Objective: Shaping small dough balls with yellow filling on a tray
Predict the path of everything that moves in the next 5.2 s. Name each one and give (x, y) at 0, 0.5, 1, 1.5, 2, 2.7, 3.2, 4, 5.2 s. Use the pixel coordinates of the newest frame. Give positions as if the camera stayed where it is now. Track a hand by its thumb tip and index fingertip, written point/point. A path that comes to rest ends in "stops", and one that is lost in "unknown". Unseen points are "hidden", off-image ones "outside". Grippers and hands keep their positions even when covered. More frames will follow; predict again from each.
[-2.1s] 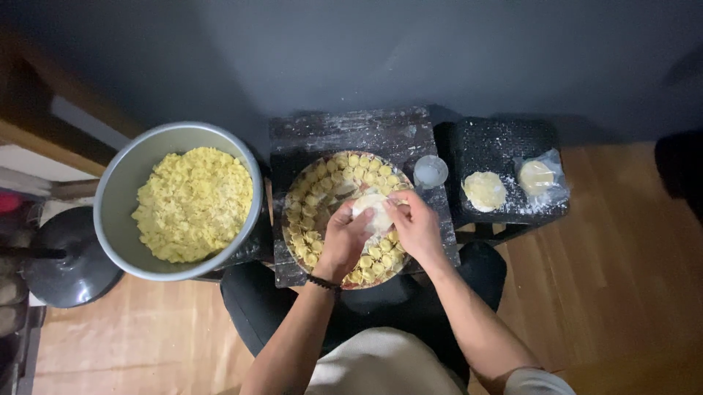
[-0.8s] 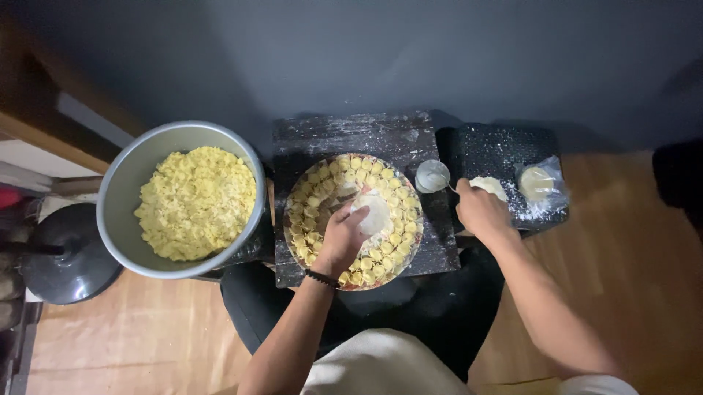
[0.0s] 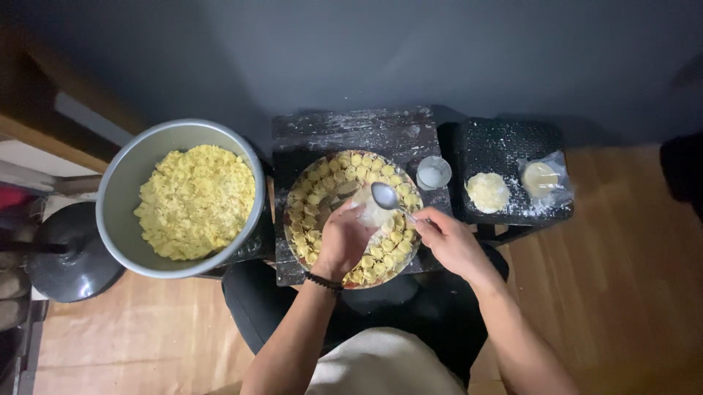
round dough wrapper: (369, 208) (365, 202) (355, 202) (358, 214) (357, 214) (355, 208) (365, 211) (354, 215) (360, 209)
metal spoon: (397, 205) (410, 200) (409, 212) (384, 190) (386, 211) (391, 211) (381, 192) (439, 176) (394, 197)
left hand: (368, 203)/(375, 191) (362, 200)/(365, 188) (358, 201)/(356, 190) (367, 217)/(361, 201) (364, 205)/(366, 200) (356, 206)/(360, 197) (365, 215)/(359, 198) (360, 214)/(356, 199) (365, 210)/(363, 196)
right hand: (418, 230)/(412, 226) (426, 226)/(419, 222) (418, 242)/(410, 236) (373, 224)/(377, 222) (403, 226)/(399, 226) (404, 231)/(400, 229) (370, 219)/(378, 222) (443, 193)/(443, 187) (411, 222)/(412, 218)

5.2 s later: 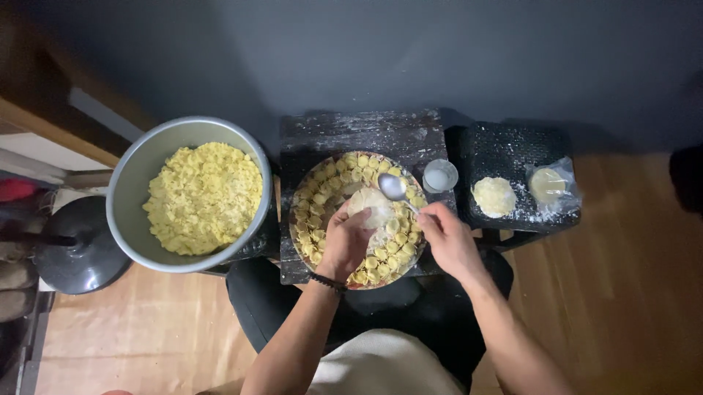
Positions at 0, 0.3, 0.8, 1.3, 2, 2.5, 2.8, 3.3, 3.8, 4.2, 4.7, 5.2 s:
round dough wrapper: (367, 207) (359, 205) (356, 204) (318, 203) (184, 205) (183, 208) (181, 209) (181, 205) (182, 206) (182, 206) (184, 205) (192, 207)
metal spoon: (401, 196) (395, 225) (387, 215) hidden hidden hidden hidden hidden hidden hidden hidden hidden
small lump of yellow filling: hidden hidden hidden hidden hidden hidden hidden hidden hidden (235, 180) (224, 168) (258, 173)
left hand: (372, 209)/(369, 195) (359, 204)/(358, 193) (356, 198)/(354, 188) (319, 198)/(315, 190) (205, 212)/(180, 196) (176, 203)/(179, 199) (176, 203)/(177, 198) (176, 201)/(179, 192) (174, 200)/(177, 193) (173, 199)/(177, 191) (172, 200)/(178, 193) (180, 201)/(183, 196)
right hand: (417, 221)/(418, 218) (419, 241)/(414, 241) (416, 238)/(411, 233) (447, 194)/(453, 181) (241, 203)/(233, 186) (243, 188)/(248, 189) (253, 186)/(251, 184) (250, 187)/(258, 189) (235, 193)/(237, 188) (239, 191)/(231, 184) (219, 173)/(221, 174) (251, 180)/(246, 172)

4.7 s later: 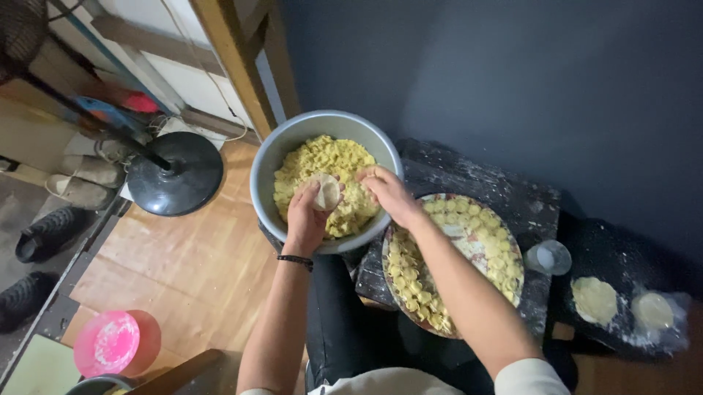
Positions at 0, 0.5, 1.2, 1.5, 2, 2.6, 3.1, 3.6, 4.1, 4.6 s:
round dough wrapper: (324, 192) (327, 195) (330, 195) (332, 196) (333, 197) (334, 196) (333, 201) (433, 263) (451, 271) (394, 273)
small lump of yellow filling: (369, 173) (396, 190) (393, 197) (395, 197) (394, 197) (444, 210) hidden hidden hidden (432, 213)
left hand: (318, 184)/(323, 179) (321, 186)/(324, 183) (322, 189)/(326, 184) (325, 189)/(329, 185) (324, 188)/(328, 183) (324, 191)/(329, 185) (335, 193)/(334, 189) (438, 254)/(437, 249) (455, 262)/(455, 258) (396, 263)/(398, 258)
right hand: (365, 176)/(363, 178) (389, 194)/(384, 184) (397, 209)/(390, 201) (404, 201)/(397, 193) (397, 197)/(396, 193) (435, 207)/(433, 201) (489, 251)/(484, 251) (520, 267)/(517, 266) (517, 277)/(510, 273) (419, 214)/(425, 205)

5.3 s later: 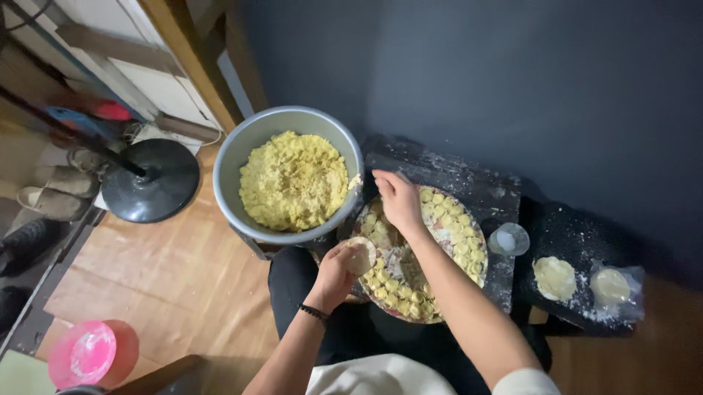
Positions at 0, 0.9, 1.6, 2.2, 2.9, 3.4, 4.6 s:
round dough wrapper: (357, 256) (428, 243) (437, 249) stops
left hand: (362, 242)/(364, 243) (432, 235)/(435, 228) (445, 240)/(449, 231) (448, 237)/(448, 233) (449, 239)/(446, 236) stops
right hand: (377, 184)/(371, 178) (475, 248)/(474, 254) (477, 247)/(470, 255) (482, 244)/(475, 259) (489, 243)/(479, 268) (472, 250)/(461, 244) (479, 250)/(473, 252)

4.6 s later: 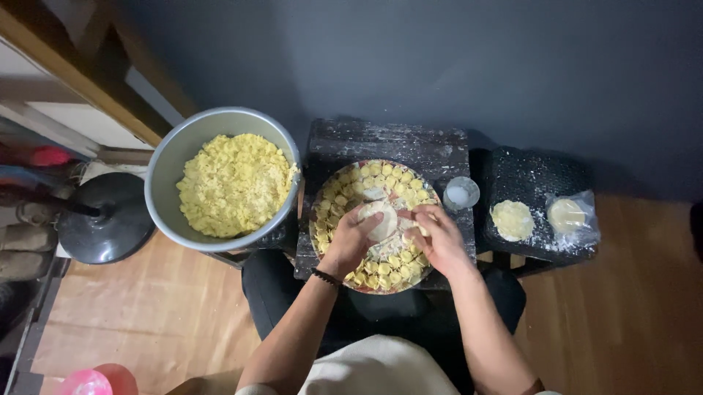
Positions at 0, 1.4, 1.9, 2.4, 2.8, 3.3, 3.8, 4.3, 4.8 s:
round dough wrapper: (379, 221) (380, 222) (380, 222) (384, 232) (387, 234) (384, 223) stops
small lump of yellow filling: (422, 229) hidden (407, 223) (396, 225) (395, 230) hidden hidden hidden hidden
left hand: (389, 211)/(387, 206) (388, 212)/(387, 208) (391, 214)/(387, 210) (388, 220)/(390, 218) (395, 219)/(399, 220) (397, 224)/(395, 222) (402, 227)/(400, 218) (400, 225)/(397, 217) (387, 211)/(389, 208)
right hand: (423, 210)/(417, 214) (419, 217)/(414, 223) (399, 234)/(400, 208) (390, 231)/(395, 217) (389, 238)/(397, 223) (395, 239)/(399, 210) (400, 228)/(399, 217) (398, 229)/(396, 217) (393, 231)/(396, 226)

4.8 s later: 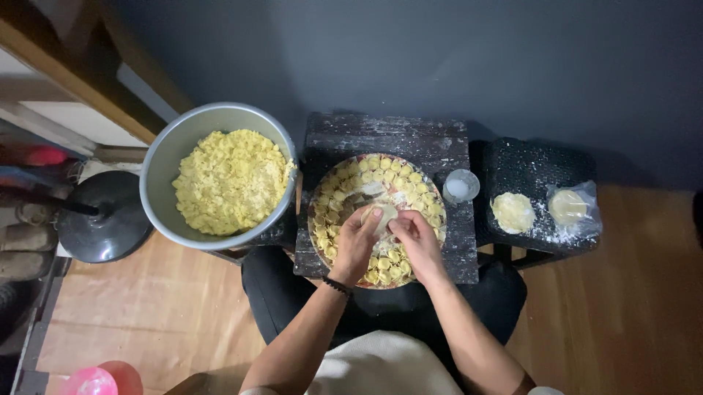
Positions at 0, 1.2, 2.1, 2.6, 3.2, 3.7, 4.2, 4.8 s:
round dough wrapper: (381, 218) (386, 221) (385, 228) (388, 228) (384, 227) (387, 229) (388, 224) (395, 228)
left hand: (384, 205)/(386, 202) (391, 220)/(389, 207) (393, 223)/(392, 210) (398, 228)/(397, 212) (395, 227)/(390, 215) (396, 232)/(398, 217) (398, 220)/(399, 208) (405, 243)/(401, 213)
right hand: (391, 225)/(394, 219) (396, 228)/(397, 218) (404, 230)/(398, 211) (401, 233)/(398, 221) (403, 237)/(401, 222) (401, 236)/(397, 225) (398, 238)/(399, 224) (408, 234)/(411, 224)

